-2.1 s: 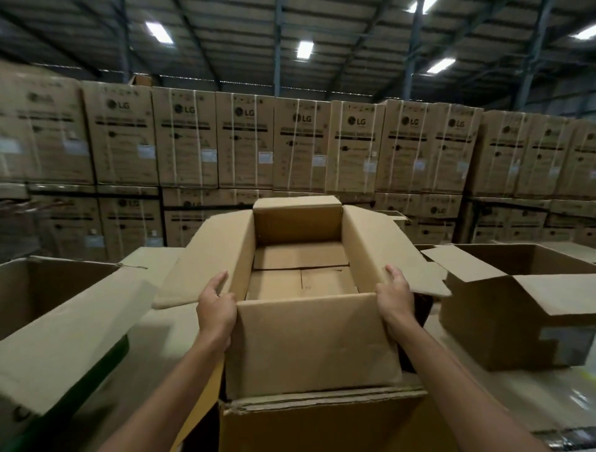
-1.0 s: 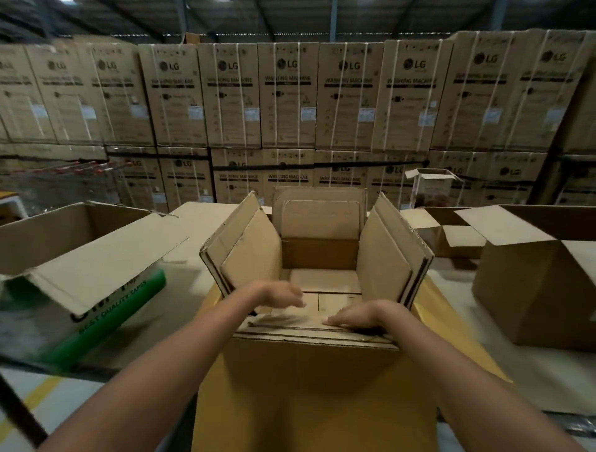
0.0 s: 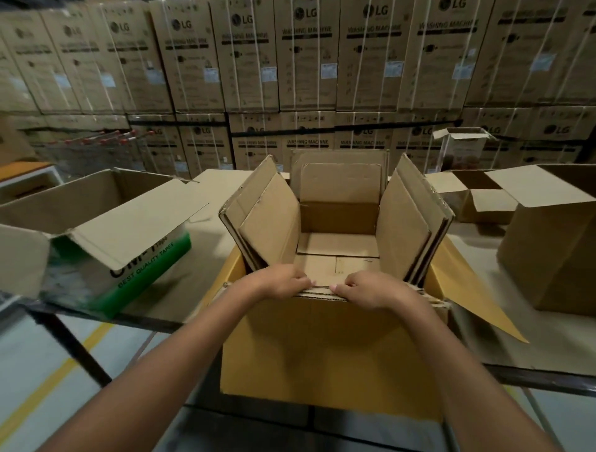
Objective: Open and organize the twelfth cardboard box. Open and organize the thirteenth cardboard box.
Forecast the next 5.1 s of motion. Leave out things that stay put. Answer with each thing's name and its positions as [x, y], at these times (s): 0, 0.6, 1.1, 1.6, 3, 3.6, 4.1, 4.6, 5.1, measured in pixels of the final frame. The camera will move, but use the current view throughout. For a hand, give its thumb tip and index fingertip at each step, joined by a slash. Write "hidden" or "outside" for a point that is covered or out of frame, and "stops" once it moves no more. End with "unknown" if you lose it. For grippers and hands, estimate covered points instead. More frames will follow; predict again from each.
shallow brown cardboard box: [337, 240] [314, 251] stops
green and white printed cardboard box: [102, 242] [102, 242] [102, 242] [102, 242] [97, 248] [39, 248] outside outside [309, 78]
left hand: [317, 279]/[308, 288] [155, 370]/[157, 327] outside outside outside outside outside outside [169, 140]/[159, 106]
right hand: [329, 283]/[345, 292] [191, 384]/[214, 326] outside outside [54, 272]/[90, 275] outside outside [66, 159]/[117, 88] [352, 150]/[420, 98]

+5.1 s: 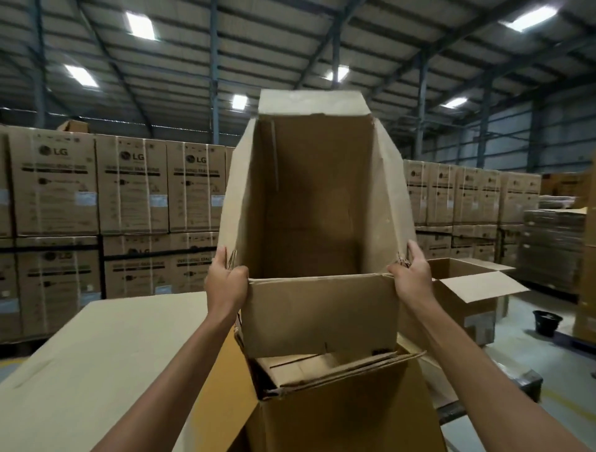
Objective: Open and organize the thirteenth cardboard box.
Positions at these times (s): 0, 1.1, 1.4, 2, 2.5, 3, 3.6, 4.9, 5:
green and white printed cardboard box: [317, 224] [323, 298] [325, 308] [330, 309] [321, 310] [299, 308] [294, 311] [326, 310] [326, 310]
left hand: [242, 268]/[221, 244] [268, 305]/[264, 282] [269, 328]/[258, 310] [293, 316]/[282, 310] [291, 304]/[280, 306] [270, 289]/[262, 271] [264, 290]/[267, 271] [326, 328]/[305, 308] [323, 327]/[304, 311]
right hand: [390, 263]/[409, 239] [364, 285]/[354, 271] [370, 299]/[361, 291] [364, 303]/[363, 303] [347, 289]/[351, 290] [318, 284]/[316, 267] [307, 283]/[307, 273] [348, 324]/[346, 302] [350, 324]/[348, 303]

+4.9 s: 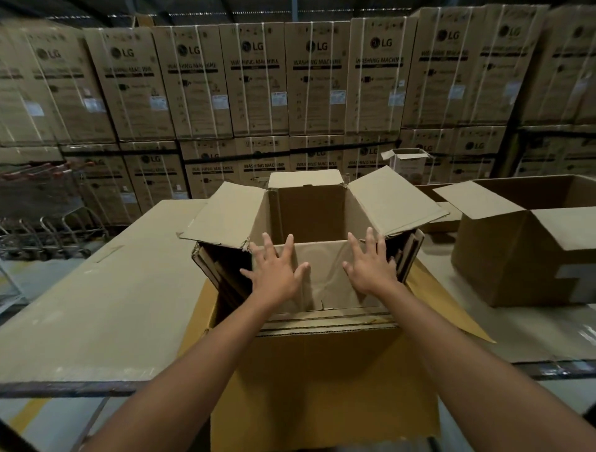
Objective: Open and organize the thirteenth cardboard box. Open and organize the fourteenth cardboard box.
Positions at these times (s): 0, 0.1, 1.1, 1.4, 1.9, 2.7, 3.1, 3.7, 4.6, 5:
green and white printed cardboard box: [312, 240] [312, 241] [213, 223] stops
deep brown cardboard box with white label: [531, 238] [531, 238] [531, 238] [531, 238] [531, 238] [531, 238] [531, 238] [488, 241] [515, 242] [556, 241]
left hand: [309, 262]/[291, 235] [305, 261]/[289, 237] [381, 278]/[375, 244] [579, 331]/[553, 276] outside outside outside outside [593, 217]/[556, 205] outside/[579, 243]
right hand: [345, 261]/[351, 233] [347, 261]/[354, 234] [395, 290]/[407, 255] outside outside outside outside outside outside outside

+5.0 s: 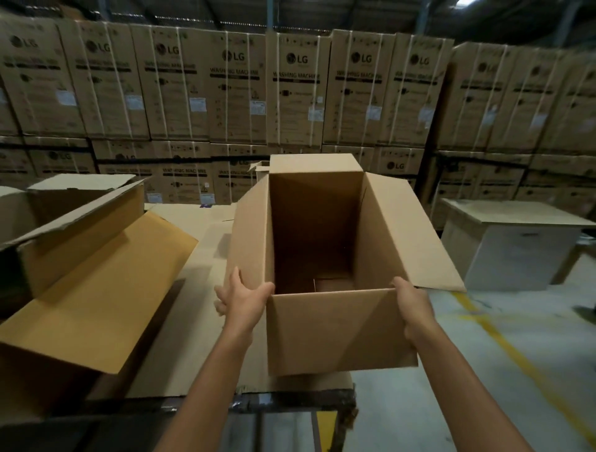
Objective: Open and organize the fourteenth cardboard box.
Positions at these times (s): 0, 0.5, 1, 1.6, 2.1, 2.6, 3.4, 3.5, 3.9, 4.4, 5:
deep brown cardboard box with white label: [326, 261] [339, 312] [228, 193] outside outside outside outside outside outside outside outside
left hand: [273, 282]/[236, 265] [238, 392]/[182, 358] [69, 357]/outside outside outside outside outside outside outside outside outside
right hand: [393, 277]/[393, 293] [417, 429]/[414, 440] [319, 368]/[331, 402] outside outside outside outside outside outside outside outside

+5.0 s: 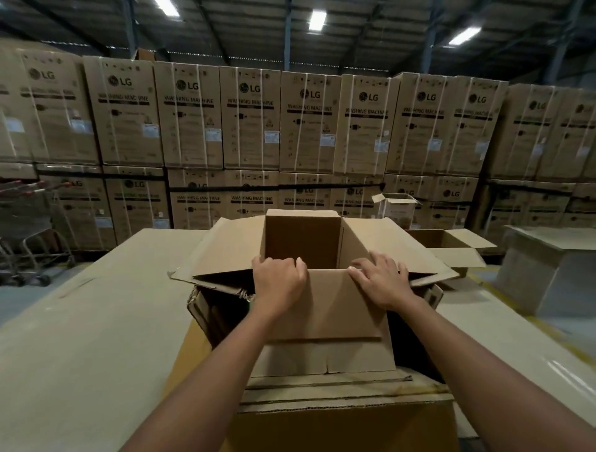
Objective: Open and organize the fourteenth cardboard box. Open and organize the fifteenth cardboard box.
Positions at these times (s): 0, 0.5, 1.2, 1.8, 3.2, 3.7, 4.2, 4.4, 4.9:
deep brown cardboard box with white label: [307, 266] [309, 262] [294, 244] stops
left hand: [299, 257]/[289, 282] [313, 278]/[294, 261] outside outside outside [571, 277]/[555, 271] [499, 244]/[489, 240] [479, 238]/[471, 234] [455, 248]/[448, 249]
right hand: [351, 266]/[352, 262] [365, 303]/[379, 266] outside outside outside [595, 284]/[583, 278] [517, 243]/[506, 239] [495, 232]/[485, 228] [441, 230]/[432, 226]

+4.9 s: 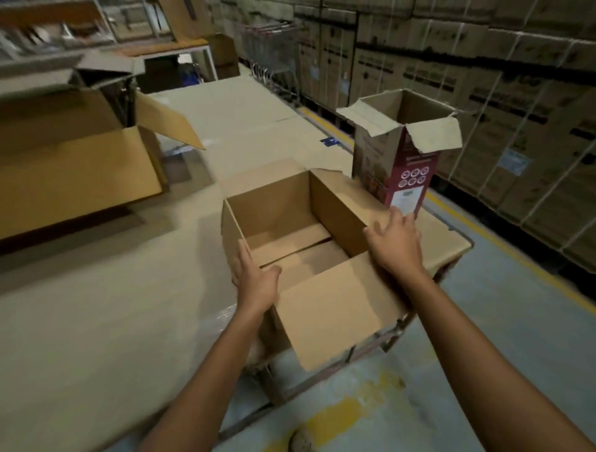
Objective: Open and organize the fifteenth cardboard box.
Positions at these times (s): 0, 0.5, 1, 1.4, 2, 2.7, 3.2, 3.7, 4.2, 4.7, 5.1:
small plain brown cardboard box: [303, 247] [287, 239] [280, 234] [267, 246] outside outside outside outside outside outside outside
left hand: [276, 261]/[238, 240] [255, 249]/[236, 243] [251, 256]/[228, 272] [264, 305]/[234, 310] outside unknown
right hand: [365, 229]/[389, 215] [340, 218]/[341, 221] [350, 223]/[345, 214] [345, 260]/[341, 240] [159, 449]/[148, 404] outside outside outside outside outside outside

